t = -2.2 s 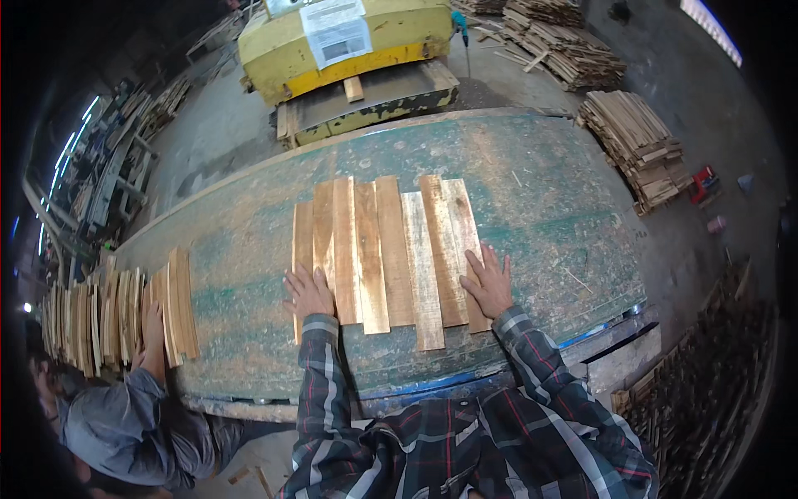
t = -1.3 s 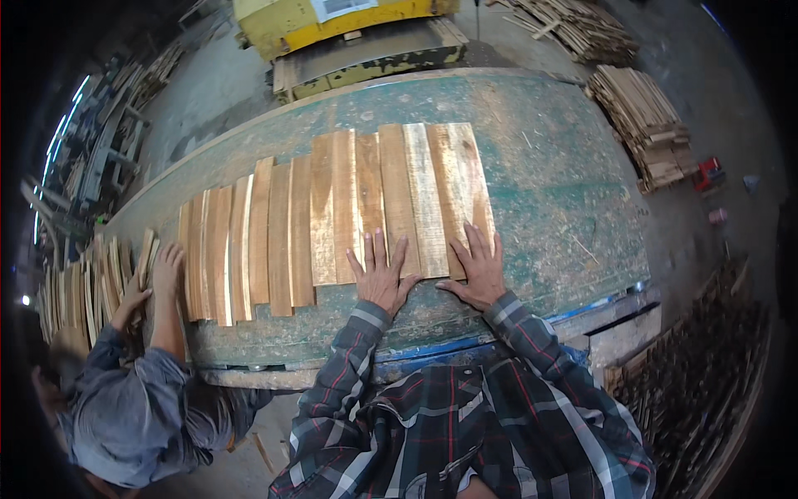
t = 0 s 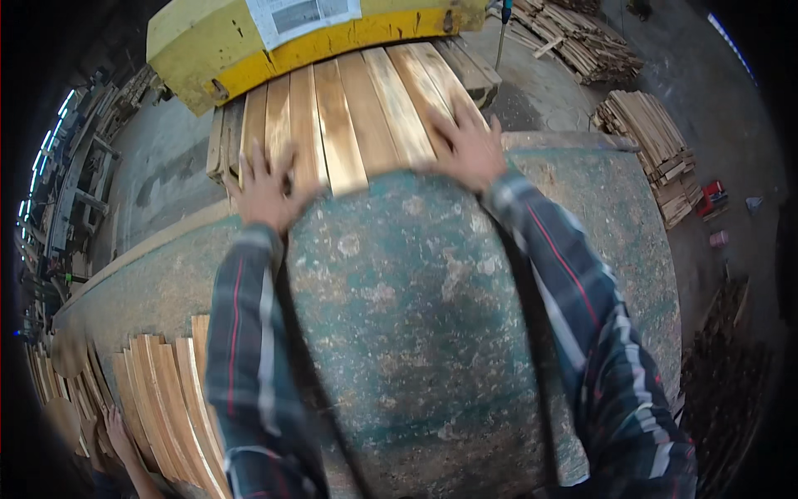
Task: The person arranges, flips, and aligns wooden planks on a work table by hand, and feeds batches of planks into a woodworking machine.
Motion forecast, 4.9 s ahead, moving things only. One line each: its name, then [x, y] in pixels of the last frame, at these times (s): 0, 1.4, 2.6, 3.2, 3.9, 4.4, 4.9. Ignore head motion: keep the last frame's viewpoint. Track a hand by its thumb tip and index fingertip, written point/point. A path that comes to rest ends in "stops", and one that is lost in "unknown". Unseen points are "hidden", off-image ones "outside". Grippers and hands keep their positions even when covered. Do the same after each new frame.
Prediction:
batch of wooden planks: [349, 119] [299, 105] [299, 105] [299, 105] hidden hidden hidden
batch of wooden planks: [175, 405] [230, 400] [394, 432] [406, 427] [426, 425] [429, 454] [429, 454]
single wooden plank: hidden hidden [301, 397] [287, 245] [300, 197] hidden hidden
batch of wooden planks: hidden [144, 426] [158, 415] [190, 410] stops
left hand: [318, 197]/[285, 156] [224, 420]/[198, 409] [217, 419]/[193, 410] [314, 296]/[293, 268] [292, 259]/[276, 246] [222, 385]/[211, 362] unknown

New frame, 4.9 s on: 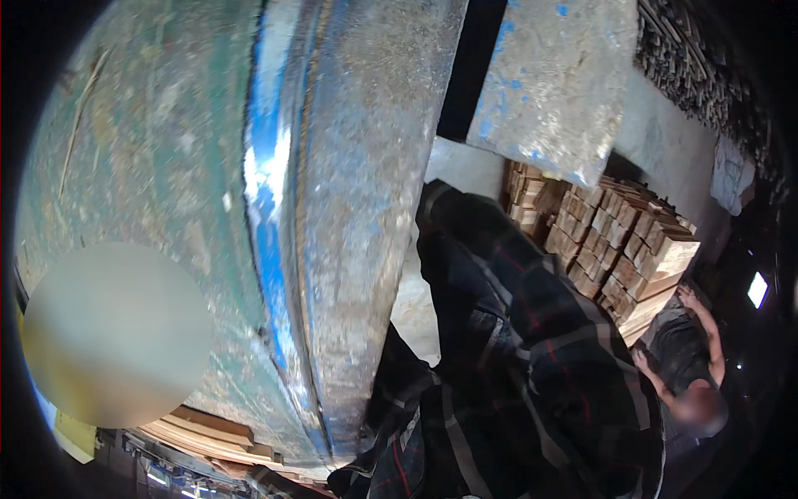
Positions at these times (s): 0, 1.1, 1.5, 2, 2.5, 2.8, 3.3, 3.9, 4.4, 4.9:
batch of wooden planks: [206, 437] [175, 361] [190, 434] [186, 412] [155, 392] [88, 350] [53, 358] [53, 358] hidden hidden
batch of wooden planks: [247, 457] [247, 457] [247, 457] [247, 457] [247, 457] [247, 457] [247, 457] [250, 430] [239, 426] [199, 400]
right hand: [375, 182]/[374, 180] [470, 346]/[467, 334] [283, 420]/[200, 413] [271, 411]/[199, 398] [228, 418]/[165, 394] [97, 358]/[64, 343] [94, 347]/[90, 329] [148, 352]/[129, 312] [158, 346]/[133, 318] [247, 412]/[188, 393]

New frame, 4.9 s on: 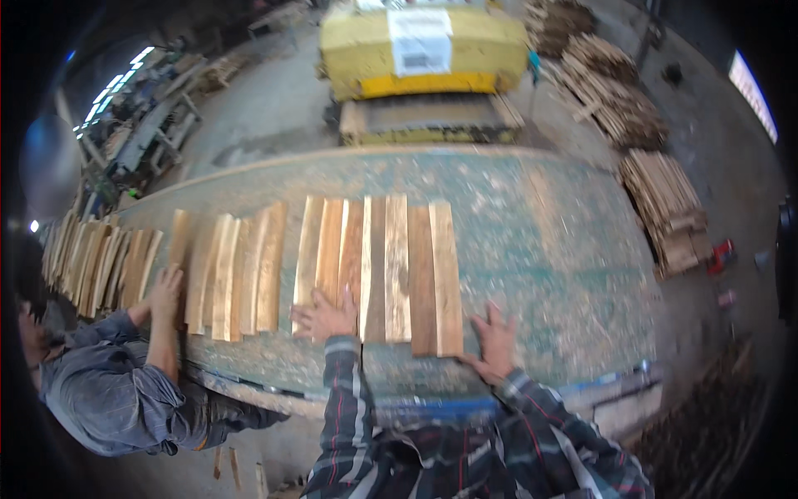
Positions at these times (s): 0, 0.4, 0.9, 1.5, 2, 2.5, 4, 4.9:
batch of wooden planks: [377, 272] [435, 274] [434, 274] [431, 109] [426, 101] [426, 101] hidden hidden
batch of wooden planks: [237, 274] [237, 274] [237, 274] [237, 274] [247, 271] [273, 288] [393, 275] [446, 281]
left hand: [348, 288]/[312, 290] [420, 343]/[385, 299] [419, 358]/[404, 314] [412, 136]/[393, 121] [250, 269]/[230, 262] [207, 279]/[191, 287] [329, 263]/[296, 275] [419, 363]/[392, 313]
right hand: [461, 354]/[478, 317] [461, 367]/[482, 323] [449, 352]/[467, 321] [465, 128]/[473, 118] [505, 302]/[512, 286] [517, 310]/[533, 292] [476, 334]/[496, 301] [463, 370]/[487, 328]

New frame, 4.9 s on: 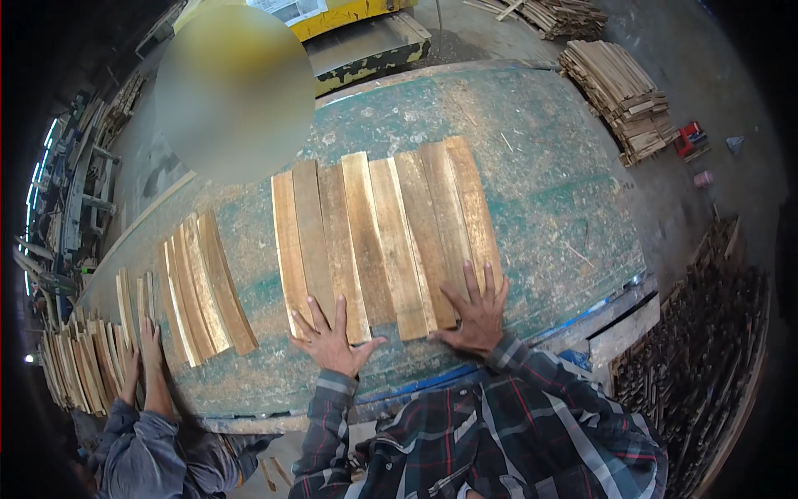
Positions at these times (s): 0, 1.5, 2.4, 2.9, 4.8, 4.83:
batch of wooden planks: [384, 243] [303, 54] stops
batch of wooden planks: [202, 289] [216, 293] [247, 274] [268, 252] [374, 206] [379, 205]
left hand: [384, 342]/[337, 300] [176, 331]/[164, 339] [198, 294]/[184, 304] [223, 283]/[201, 306] [213, 333]/[193, 337] [217, 329]/[198, 332]
right hand: [431, 337]/[443, 285] [462, 240]/[467, 229] [453, 246]/[465, 228] [323, 284]/[317, 249] [439, 242]/[445, 206] [442, 241]/[448, 205]

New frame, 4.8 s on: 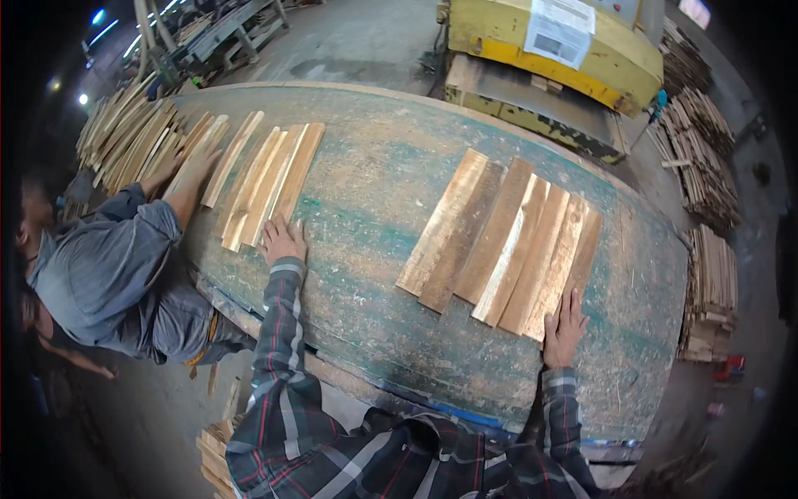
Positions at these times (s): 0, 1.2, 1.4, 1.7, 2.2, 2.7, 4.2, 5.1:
batch of wooden planks: [503, 247] [489, 257] [497, 253] [509, 214] [536, 90] [536, 90] hidden hidden
batch of wooden planks: [264, 185] [264, 185] [264, 185] [264, 185] [264, 185] [303, 215] [487, 259] [516, 234]
left hand: [298, 227]/[277, 215] [457, 335]/[448, 276] [467, 325]/[458, 263] [490, 267]/[479, 207] [481, 137]/[479, 126] [239, 222]/[222, 217] [428, 267]/[388, 240] [432, 293]/[414, 248]
right hand: [548, 315]/[569, 292] [509, 337]/[554, 305] [519, 327]/[563, 297] [538, 272]/[577, 244] [602, 173]/[605, 170] [573, 320]/[569, 326] [482, 374]/[528, 342] [510, 318]/[559, 295]

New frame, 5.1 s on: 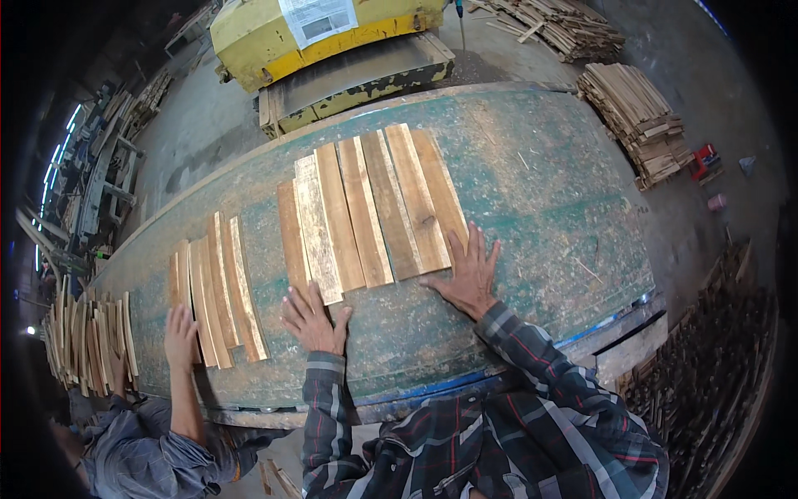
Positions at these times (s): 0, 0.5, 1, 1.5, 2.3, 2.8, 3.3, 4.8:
batch of wooden planks: [372, 212] [369, 178] [337, 70] stops
batch of wooden planks: [214, 293] [214, 293] [214, 293] [233, 294] [268, 283] [371, 226] [383, 222] [401, 217]
single wooden plank: hidden hidden hidden [187, 302] [216, 290] [306, 238] [278, 230] [322, 107]
left hand: [351, 304]/[311, 280] [363, 267]/[334, 231] [308, 126]/[291, 112] [189, 315]/[178, 320] [239, 313]/[219, 317] [341, 258]/[315, 249] [296, 269]/[277, 254] [324, 140]/[312, 132]
right hand: [425, 281]/[457, 231] [416, 259]/[421, 214] [403, 93]/[407, 91] [488, 239]/[496, 217] [475, 247]/[488, 221] [423, 280]/[437, 243] [434, 278]/[445, 245] [431, 288]/[443, 255]

